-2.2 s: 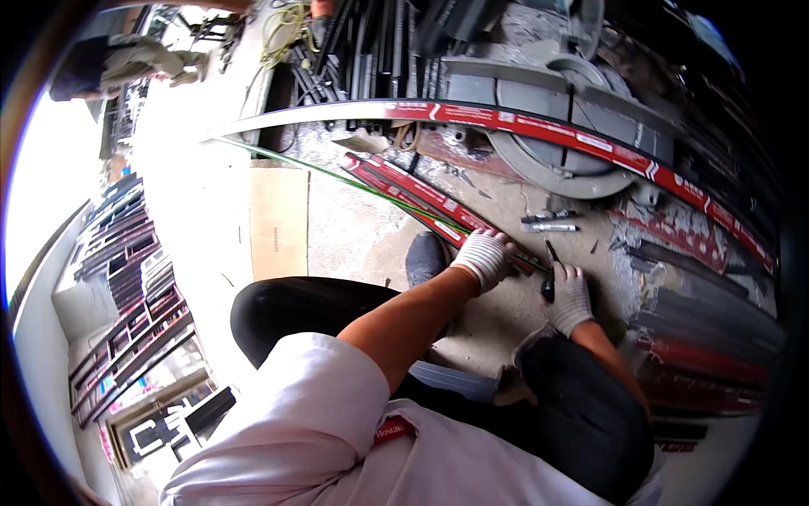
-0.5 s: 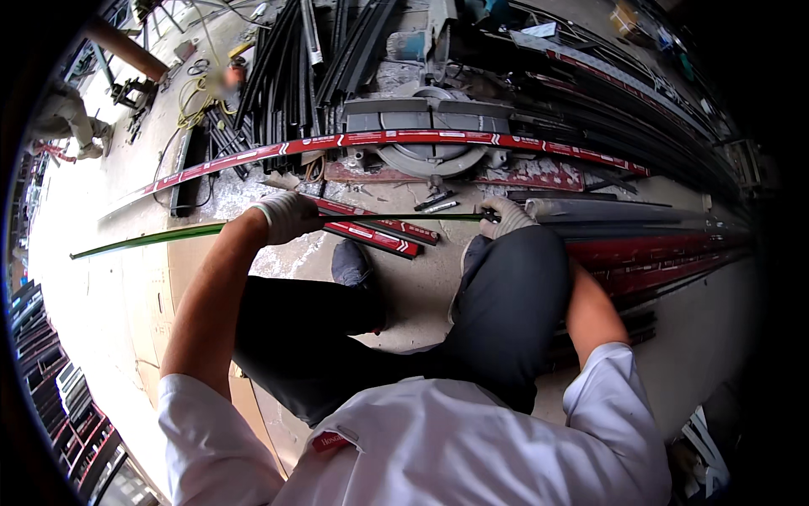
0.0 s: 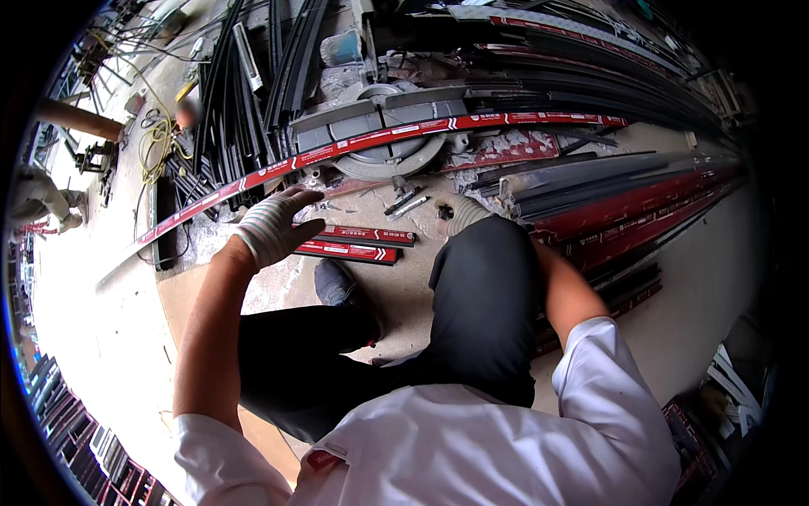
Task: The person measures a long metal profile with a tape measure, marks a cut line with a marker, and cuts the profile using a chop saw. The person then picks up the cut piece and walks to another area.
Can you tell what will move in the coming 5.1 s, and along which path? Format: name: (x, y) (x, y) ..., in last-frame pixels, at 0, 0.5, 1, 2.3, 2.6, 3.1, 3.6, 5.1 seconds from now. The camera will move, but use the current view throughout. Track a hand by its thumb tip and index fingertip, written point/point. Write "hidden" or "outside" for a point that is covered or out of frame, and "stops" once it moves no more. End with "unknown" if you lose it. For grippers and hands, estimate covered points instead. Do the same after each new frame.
black tape measure with green blade: hidden hidden hidden hidden (532, 146) (535, 160) (455, 156) hidden
left hand: (319, 225)/(321, 196) (273, 230)/(274, 219) (257, 225)/(257, 222) (266, 226)/(266, 224) (257, 224)/(258, 219) (263, 216)/(264, 213) (386, 165)/(395, 177) (397, 174)/(392, 147)
right hand: (440, 227)/(438, 208) (461, 181)/(464, 180) (503, 139)/(503, 134) (508, 146)/(507, 139) (551, 140)/(552, 139) (545, 146)/(542, 141) (468, 118)/(460, 120) (419, 159)/(404, 157)

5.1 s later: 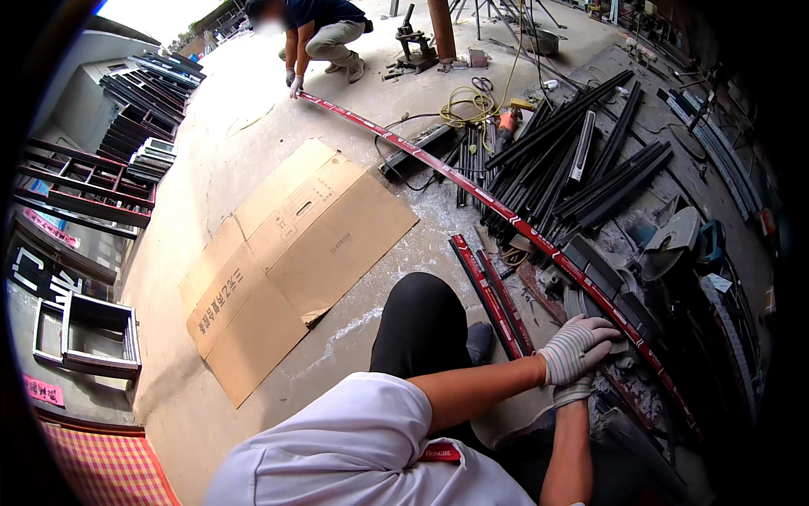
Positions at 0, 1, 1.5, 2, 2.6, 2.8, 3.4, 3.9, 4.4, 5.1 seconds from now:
black tape measure with green blade: hidden (549, 330) (552, 339) (557, 326) (575, 351) (633, 354) (641, 362) (586, 354) (643, 406) (620, 367)
left hand: (606, 348)/(614, 330) (566, 321)/(554, 319) (561, 321)/(566, 332) (575, 333)/(568, 311) (568, 330)/(570, 337) (553, 298)/(558, 304) (503, 268)/(514, 272) (548, 291)/(546, 307) (423, 142)/(438, 146) (506, 232)/(519, 242)
right hand: (595, 342)/(587, 330) (571, 331)/(565, 322) (573, 329)/(560, 326) (572, 345)/(594, 321) (565, 352)/(576, 341) (623, 349)/(627, 343) (633, 359)/(637, 351) (572, 358)/(581, 345) (636, 408)/(637, 401) (612, 368)/(611, 360)

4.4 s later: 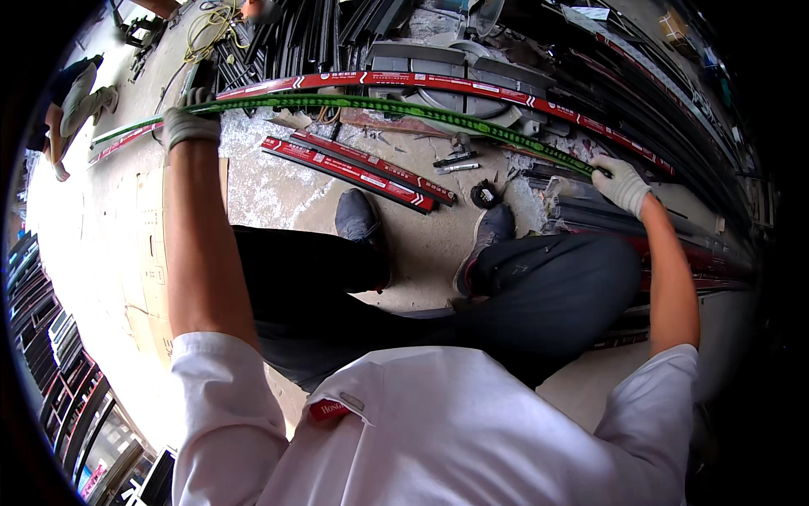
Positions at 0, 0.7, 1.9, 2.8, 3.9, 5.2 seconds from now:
black tape measure with green blade: (603, 173) (542, 138) (590, 151) (500, 94) stops
long red metal profile: (386, 78) (386, 78) (386, 78) (303, 81) (409, 85) (420, 87)
left hand: (173, 90)/(191, 78) (302, 87)/(325, 84) (199, 95)/(207, 93) (234, 97)/(247, 96) (340, 96)/(341, 65) (339, 91)/(345, 73)
right hand: (596, 175)/(592, 166) (536, 143)/(531, 135) (587, 156)/(586, 155) (504, 109)/(506, 108) (496, 94)/(499, 94) (496, 95)/(504, 99)

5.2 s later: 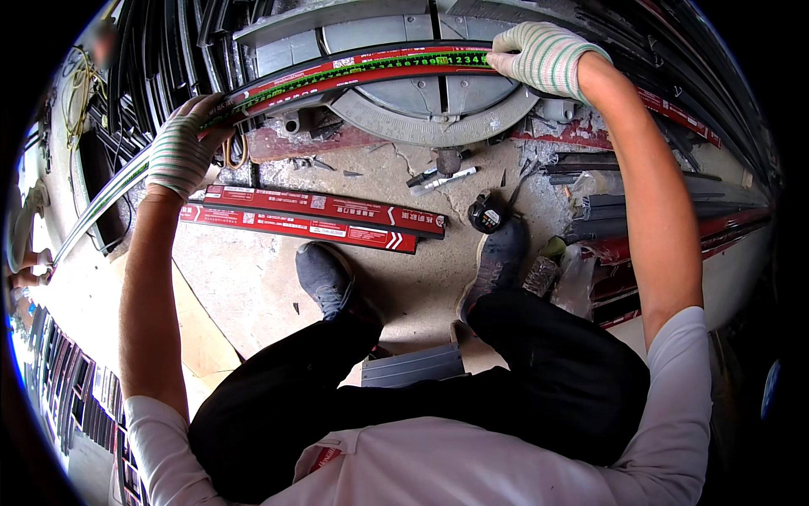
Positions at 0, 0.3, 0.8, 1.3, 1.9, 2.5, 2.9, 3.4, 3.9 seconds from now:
long red metal profile: (348, 68) (348, 69) (349, 70) (348, 69) (349, 70) (349, 70) (347, 71) (307, 83) (253, 101)
left hand: (223, 129)/(220, 95) (222, 130)/(219, 96) (222, 128)/(220, 96) (223, 128)/(222, 96) (221, 128)/(219, 96) (222, 126)/(220, 97) (223, 129)/(221, 99) (229, 130)/(227, 99) (250, 121)/(239, 97)

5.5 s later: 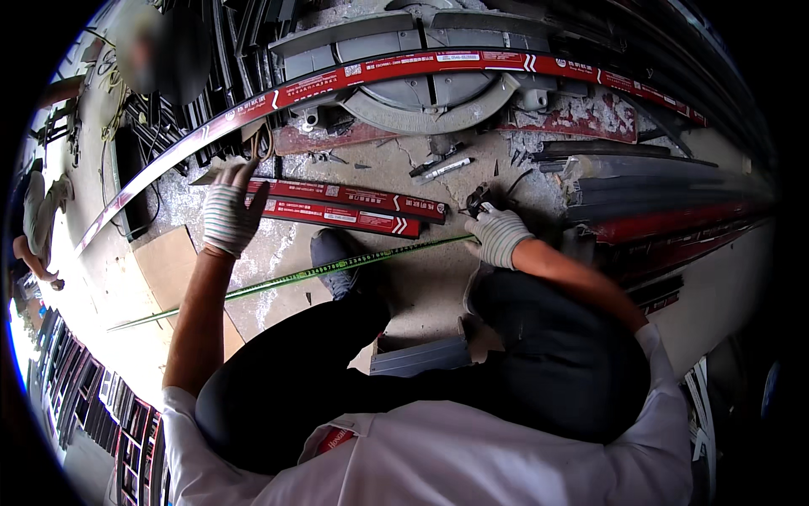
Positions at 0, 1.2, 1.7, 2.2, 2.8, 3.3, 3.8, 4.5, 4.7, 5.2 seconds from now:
long red metal profile: (367, 70) (385, 68) (393, 56) stops
chop saw head with blue handle: outside outside outside outside outside hidden hidden (523, 36) stops
left hand: (264, 185)/(257, 158) (251, 110)/(250, 105) (271, 89)/(268, 76) (272, 83)/(274, 69) stops
right hand: (470, 243)/(478, 232) (563, 88)/(564, 58) (587, 78)/(583, 46) (584, 74)/(580, 46) (599, 19)/(599, 7) unknown

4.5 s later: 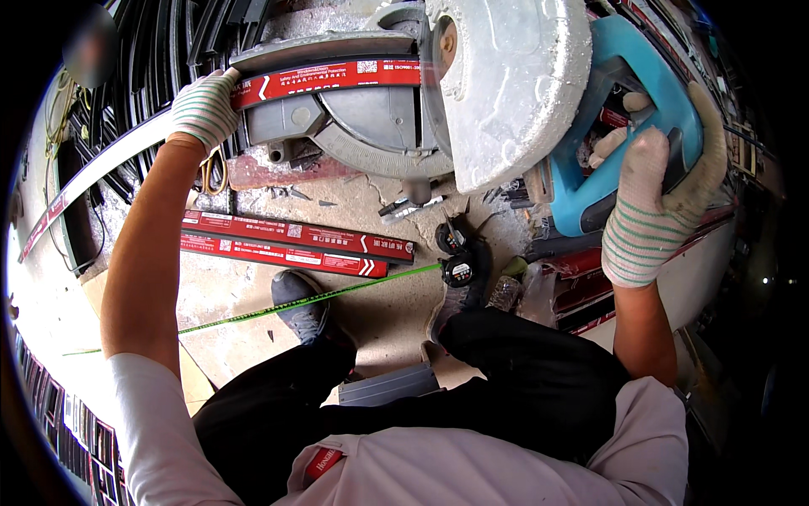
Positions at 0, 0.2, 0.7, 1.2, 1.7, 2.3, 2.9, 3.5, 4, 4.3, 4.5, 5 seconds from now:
long red metal profile: (374, 72) (374, 72) (375, 72) (374, 72) (374, 72) (373, 72) (369, 72) (346, 71) stops
chop saw head with blue handle: (556, 108) (555, 108) (558, 107) (558, 107) (556, 103) (549, 103) (544, 100) (516, 96) (503, 108) stops
right hand: (643, 136)/(683, 88) (646, 145)/(686, 89) (682, 166)/(682, 87) (682, 170)/(678, 86) (646, 124)/(683, 81) (624, 130)/(679, 87) (630, 131)/(683, 91) (620, 133)/(688, 101) (603, 149)/(676, 118) (599, 157)/(670, 130) (593, 157)/(666, 128) (586, 161)/(658, 133)

